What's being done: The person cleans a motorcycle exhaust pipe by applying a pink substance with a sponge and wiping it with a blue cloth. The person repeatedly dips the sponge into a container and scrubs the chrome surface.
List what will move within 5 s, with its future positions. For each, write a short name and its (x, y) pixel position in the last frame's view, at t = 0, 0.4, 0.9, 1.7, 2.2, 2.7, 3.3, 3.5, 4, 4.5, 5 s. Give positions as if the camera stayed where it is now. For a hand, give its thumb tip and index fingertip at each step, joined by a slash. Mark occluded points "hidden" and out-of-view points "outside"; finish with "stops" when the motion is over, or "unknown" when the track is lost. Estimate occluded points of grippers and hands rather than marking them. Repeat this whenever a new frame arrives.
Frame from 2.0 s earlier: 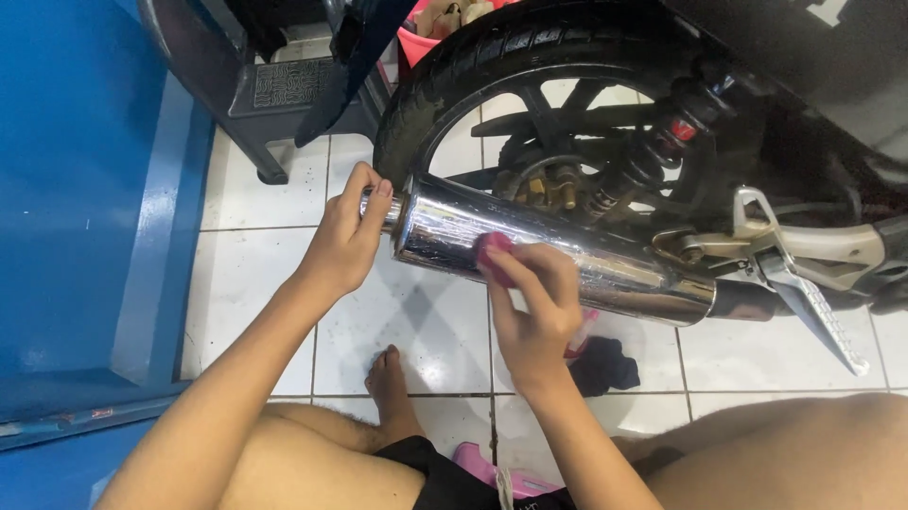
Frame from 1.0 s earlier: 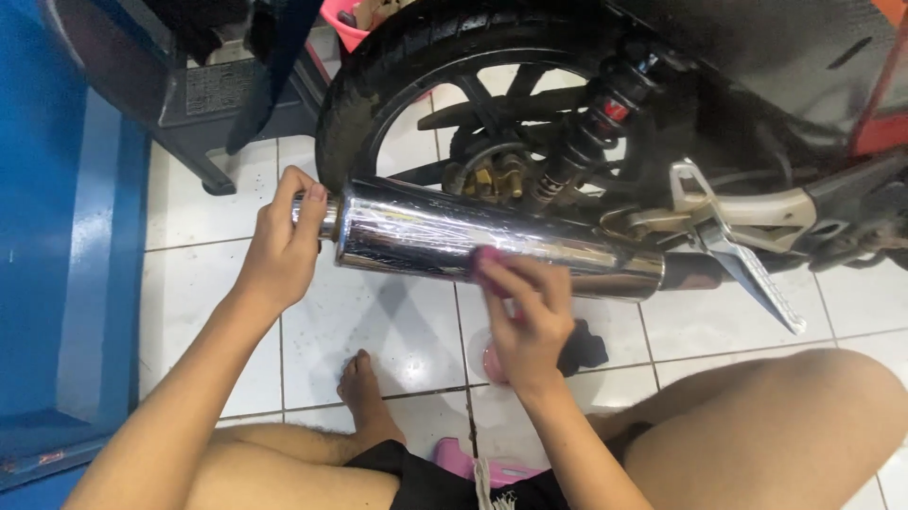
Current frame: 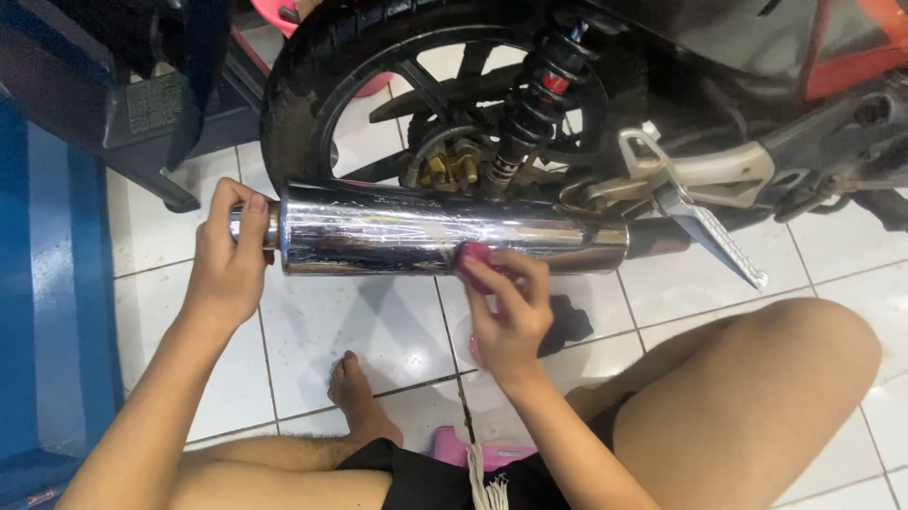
small pink sponge: (472, 259) (491, 263) (532, 253) (550, 272) (609, 277) (563, 282) (571, 280) (582, 281) (591, 286) (526, 287) (503, 285)
left hand: (254, 195)/(268, 220) (248, 195)/(267, 215) (252, 200)/(258, 218) (245, 203)/(254, 219) (242, 204)/(251, 221) (241, 204)/(249, 217) (244, 203)/(252, 216) (242, 203)/(250, 218) (240, 204)/(247, 216) (249, 202)/(258, 219) (252, 199)/(260, 217)
right hand: (465, 268)/(467, 260) (485, 276)/(487, 266) (523, 261)/(533, 253) (535, 280)/(551, 273) (599, 278)/(612, 278) (552, 289)/(559, 286) (560, 284)/(568, 285) (570, 284)/(580, 284) (576, 283)/(602, 280) (514, 290)/(531, 287) (495, 284)/(507, 279)

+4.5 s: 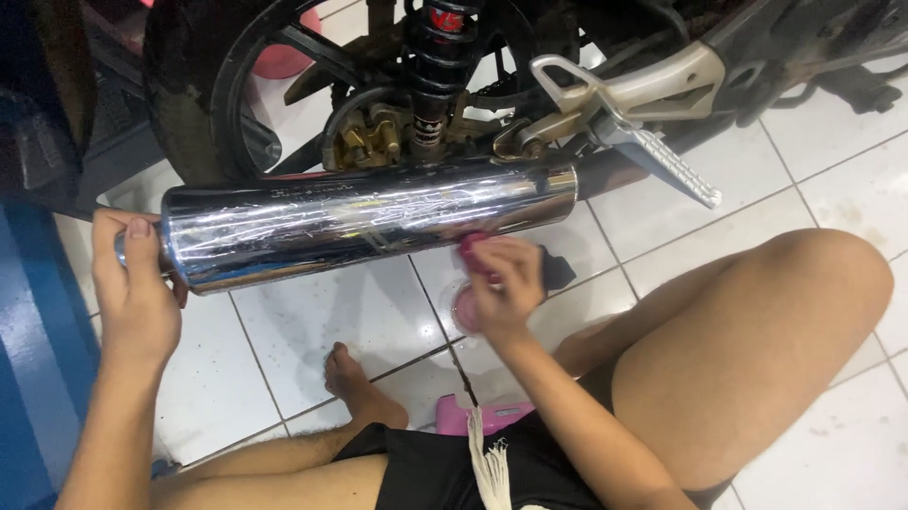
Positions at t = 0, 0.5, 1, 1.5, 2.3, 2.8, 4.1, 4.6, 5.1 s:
small pink sponge: (474, 251) (446, 254) (416, 259) (418, 259) (367, 264) (351, 265) (201, 300) (261, 299) (262, 296)
left hand: (137, 221)/(159, 236) (138, 217)/(159, 235) (135, 212)/(156, 229) (128, 213)/(164, 229) (135, 213)/(170, 230) (134, 213)/(168, 232) (124, 216)/(162, 235) (117, 215)/(158, 237) (115, 215)/(155, 237)
right hand: (464, 257)/(477, 250) (440, 254)/(446, 248) (408, 258)/(416, 253) (414, 251)/(416, 249) (372, 259)/(356, 256) (349, 258)/(339, 255) (192, 295)/(179, 296) (255, 293)/(250, 296) (249, 293)/(251, 299)

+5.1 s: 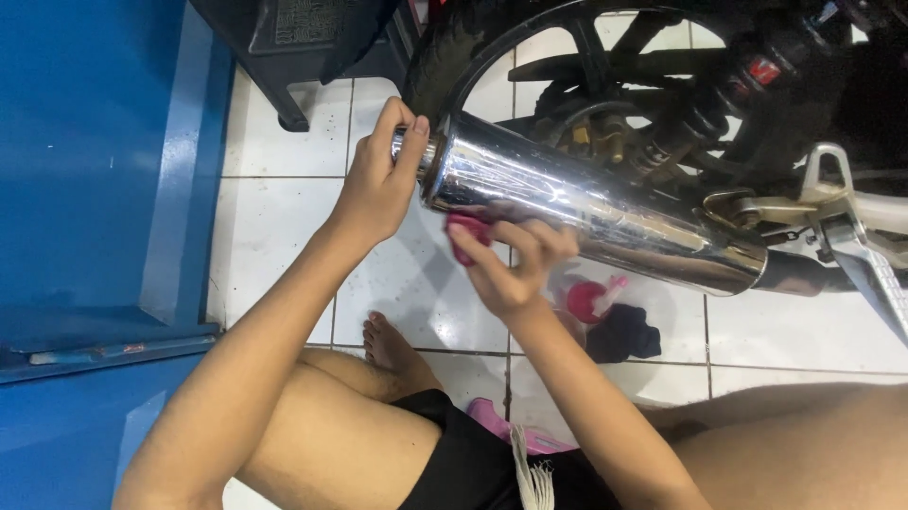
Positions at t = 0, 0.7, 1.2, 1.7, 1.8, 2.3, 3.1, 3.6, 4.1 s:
small pink sponge: (467, 237) (506, 250) (528, 254) (565, 269) (564, 266) (583, 275) (552, 266) (588, 277) (591, 278)
right hand: (457, 230)/(458, 235) (500, 238)/(491, 247) (524, 251)/(520, 255) (557, 262)/(559, 267) (558, 256)/(560, 266) (578, 269)/(594, 271) (565, 268)/(556, 266) (605, 278)/(594, 277) (603, 281)/(596, 288)

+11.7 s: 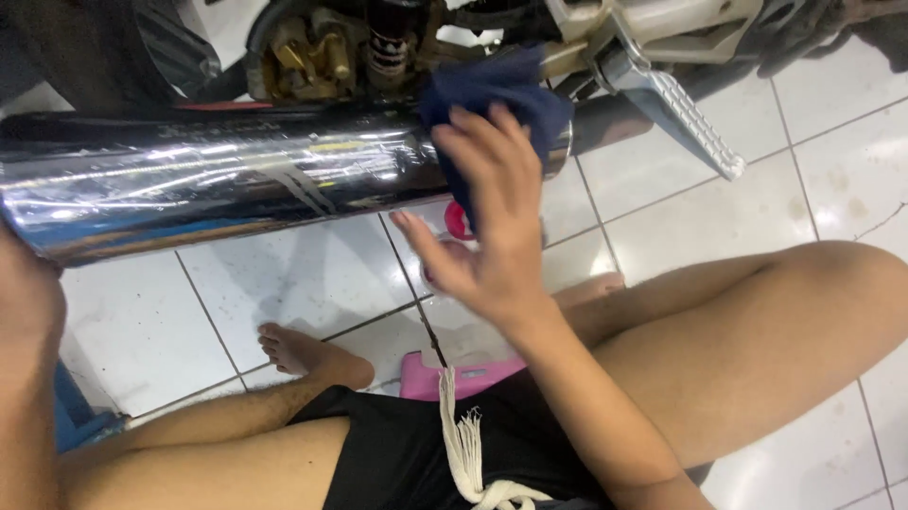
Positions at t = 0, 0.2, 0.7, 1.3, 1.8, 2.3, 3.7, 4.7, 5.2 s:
dark blue cloth: (494, 113) (489, 114) (496, 116) (496, 136) (516, 148) (499, 132) (467, 147) (444, 134) (412, 142)
left hand: (6, 210)/(44, 230) outside/(8, 179) outside/(5, 183) outside/(6, 184) outside/(4, 183) outside/(10, 188) outside/(13, 181) outside/(6, 190) outside/(16, 191)
right hand: (396, 213)/(442, 136) (433, 182)/(439, 121) (468, 186)/(468, 121) (502, 187)/(520, 128) (531, 150)/(558, 97) (503, 179)/(505, 129) (449, 223)/(454, 120) (425, 202)/(426, 96) (387, 186)/(388, 109)

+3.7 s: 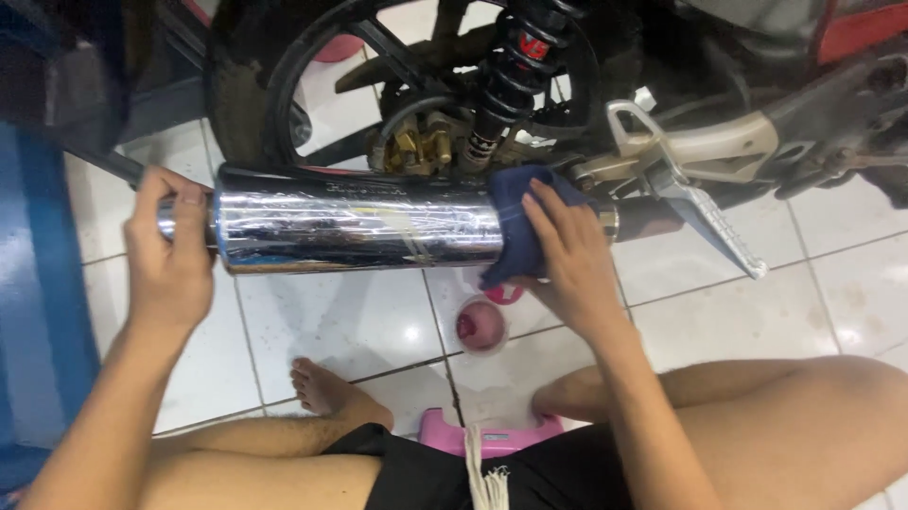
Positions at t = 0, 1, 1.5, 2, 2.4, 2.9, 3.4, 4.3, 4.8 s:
dark blue cloth: (531, 220) (515, 207) (492, 211) (478, 214) (463, 207) (416, 208) (365, 206) (303, 219) (287, 264)
left hand: (191, 186)/(200, 206) (191, 183)/(196, 212) (197, 188)/(200, 213) (187, 183)/(204, 209) (178, 182)/(204, 209) (170, 182)/(208, 210) (159, 185)/(207, 213) (167, 184)/(213, 211) (171, 180)/(209, 210)
right hand: (504, 280)/(526, 198) (488, 260)/(510, 178) (461, 243)/(482, 185) (448, 264)/(461, 175) (446, 267)/(449, 171) (395, 277)/(381, 173) (349, 257)/(323, 161) (296, 272)/(252, 184) (318, 304)/(237, 245)

